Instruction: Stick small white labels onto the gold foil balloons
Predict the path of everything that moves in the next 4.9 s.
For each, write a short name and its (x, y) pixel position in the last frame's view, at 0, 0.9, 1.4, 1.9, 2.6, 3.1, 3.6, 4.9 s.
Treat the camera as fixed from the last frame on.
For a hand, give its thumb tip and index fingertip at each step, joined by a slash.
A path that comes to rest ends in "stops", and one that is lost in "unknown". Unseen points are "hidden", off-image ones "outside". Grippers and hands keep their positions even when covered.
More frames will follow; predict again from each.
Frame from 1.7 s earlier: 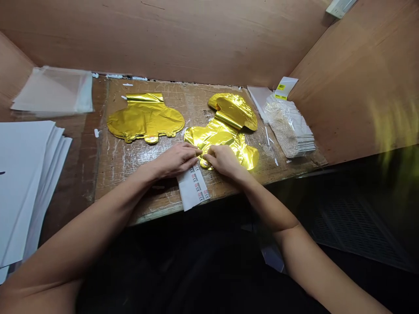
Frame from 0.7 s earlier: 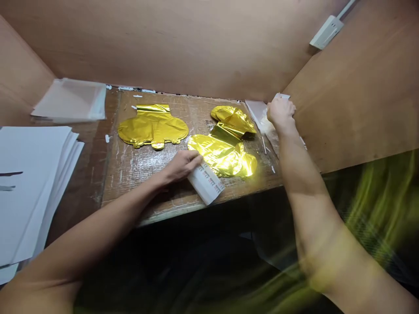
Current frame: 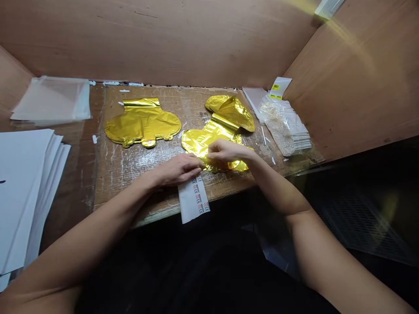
white label sheet: (193, 198) (193, 199) (193, 198) (193, 199) (205, 183) (202, 183) (198, 202) (197, 206)
gold foil balloon: (216, 140) (229, 110) (229, 111) (231, 117) (230, 110) stops
left hand: (202, 170)/(205, 172) (201, 171)/(205, 172) (201, 171)/(206, 171) (202, 172)/(206, 172) (202, 157)/(192, 168) (200, 155)/(189, 166) (205, 175)/(200, 179) (204, 176)/(204, 178)
right hand: (208, 157)/(215, 160) (243, 116)/(244, 118) (242, 117)/(243, 114) (235, 136)/(231, 137) (208, 168)/(203, 164) (205, 169)/(202, 169) (208, 155)/(213, 158) (211, 153)/(219, 157)

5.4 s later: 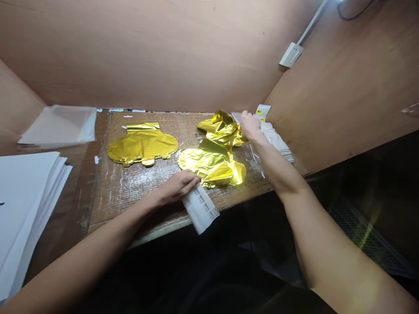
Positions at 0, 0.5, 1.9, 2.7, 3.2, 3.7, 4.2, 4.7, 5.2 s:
white label sheet: (200, 208) (205, 193) (196, 205) (201, 197) (198, 185) (196, 188) (197, 186) (196, 189) (190, 207)
gold foil balloon: (212, 166) (212, 166) (211, 161) (224, 134) stops
left hand: (200, 180)/(193, 189) (198, 171)/(192, 177) (185, 186)/(184, 187) (191, 181)/(187, 182) (194, 168)/(190, 169) (193, 168)/(188, 169) (192, 168)/(188, 169) (193, 171)/(188, 171) (192, 187)/(189, 188)
right hand: (236, 121)/(237, 123) (198, 172)/(195, 171) (206, 170)/(211, 170) (235, 126)/(236, 129) (210, 180)/(209, 178) (213, 187)/(209, 184) (216, 180)/(213, 179) (217, 180)/(215, 181) (206, 169)/(209, 171)

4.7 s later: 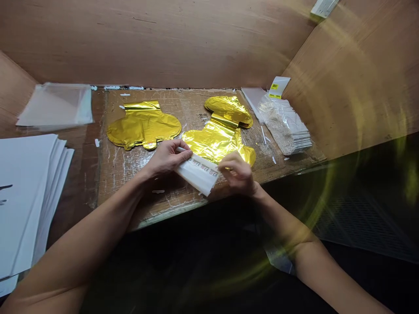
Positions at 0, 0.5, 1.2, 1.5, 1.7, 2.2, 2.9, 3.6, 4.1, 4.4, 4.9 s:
white label sheet: (198, 174) (193, 191) (197, 196) (202, 167) (202, 170) (205, 173) (203, 176) (203, 178) stops
gold foil balloon: (218, 142) (216, 140) (229, 117) (223, 110) stops
left hand: (194, 154)/(190, 155) (194, 171)/(192, 172) (200, 173)/(197, 174) (195, 151)/(190, 154) (194, 149)/(185, 159) (196, 150)/(187, 161) (198, 152)/(189, 162) (199, 153)/(190, 163) (196, 151)/(192, 161) (196, 151)/(188, 162) (195, 150)/(185, 163)
right hand: (221, 165)/(219, 166) (210, 152)/(213, 155) (238, 112)/(240, 116) (215, 150)/(216, 141) (211, 164)/(214, 164) (218, 161)/(221, 170) (211, 165)/(208, 163) (208, 164)/(204, 160) (205, 161)/(201, 162) (206, 164)/(198, 162) (204, 162)/(201, 164)

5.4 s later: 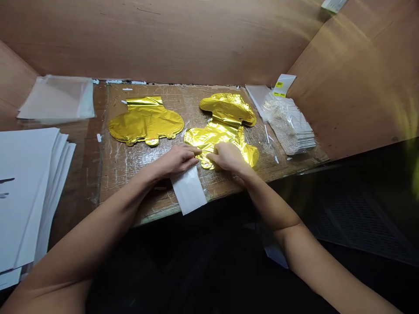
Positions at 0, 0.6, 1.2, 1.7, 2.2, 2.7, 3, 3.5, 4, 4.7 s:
white label sheet: (189, 189) (193, 191) (201, 185) (208, 180) (206, 181) (201, 187) (202, 186) (201, 187) (201, 194) (203, 175)
gold foil balloon: (221, 140) (218, 140) (227, 122) (229, 118) (229, 118) (229, 118) (229, 118) (229, 118) hidden hidden
gold foil balloon: hidden hidden hidden (214, 143) (214, 143) (214, 143) (214, 142) (213, 143) (221, 130) (231, 112)
left hand: (199, 161)/(198, 165) (202, 163)/(197, 168) (203, 156)/(199, 164) (204, 161)/(194, 165) (203, 162)/(195, 166) (193, 167)/(193, 169) (192, 169)/(191, 171) (193, 166)/(194, 168) (195, 173)/(193, 175) (203, 156)/(199, 160)
right hand: (209, 154)/(215, 157) (211, 151)/(217, 157) (242, 115)/(241, 119) (207, 157)/(207, 159) (206, 156)/(208, 162) (207, 153)/(215, 155) stops

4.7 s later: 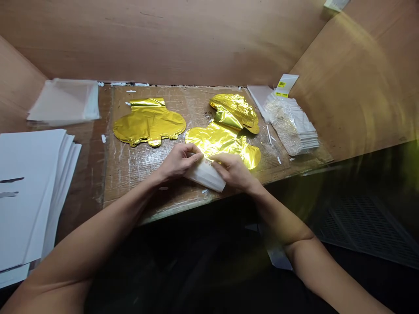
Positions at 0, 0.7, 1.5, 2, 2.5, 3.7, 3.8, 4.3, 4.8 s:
white label sheet: (206, 175) (206, 175) (196, 188) (195, 188) (197, 194) (201, 179) (201, 181) (198, 182) (200, 188)
gold foil balloon: (222, 145) (222, 145) (222, 145) (218, 142) (221, 142) (234, 111) stops
left hand: (205, 156)/(201, 160) (203, 157)/(200, 160) (201, 166)/(199, 168) (201, 167)/(199, 168) (205, 172)/(202, 174) (204, 159)/(195, 168) (203, 159)/(196, 167) (202, 164)/(200, 167) (206, 169)/(207, 171)
right hand: (213, 164)/(209, 162) (214, 157)/(213, 159) (212, 151)/(213, 155) (209, 154)/(215, 153) (224, 126)/(230, 134) (211, 171)/(205, 170) (211, 167)/(209, 169) (214, 150)/(219, 154) (226, 130)/(228, 134)

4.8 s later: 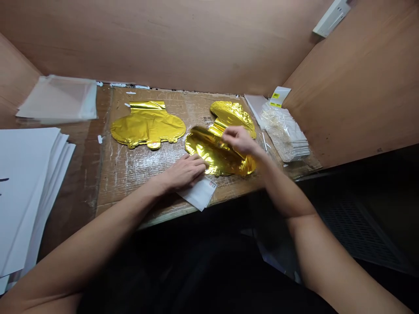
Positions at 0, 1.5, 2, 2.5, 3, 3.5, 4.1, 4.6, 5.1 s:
white label sheet: (198, 192) (199, 183) (199, 184) (200, 183) (197, 183) (195, 188) (196, 183) (197, 190) (200, 171)
gold foil balloon: (219, 147) (232, 117) (232, 117) (232, 117) (232, 117) (232, 117) (232, 117) hidden hidden
gold foil balloon: hidden (220, 148) (220, 148) (220, 148) (220, 148) (220, 148) (218, 145) (232, 120) (248, 120)
left hand: (205, 173)/(205, 174) (202, 165)/(196, 172) (203, 165)/(196, 171) (204, 164)/(196, 172) (204, 167)/(198, 173) (203, 171)/(199, 174) (203, 166)/(199, 169) (206, 173)/(201, 176) (199, 154)/(194, 161)
right hand: (225, 135)/(227, 139) (212, 170)/(208, 171) (211, 171)/(210, 172) (212, 168)/(210, 171) (217, 162)/(217, 165) (208, 156)/(209, 153) (210, 156)/(216, 160) (257, 84)/(250, 103) (233, 206)/(223, 168)

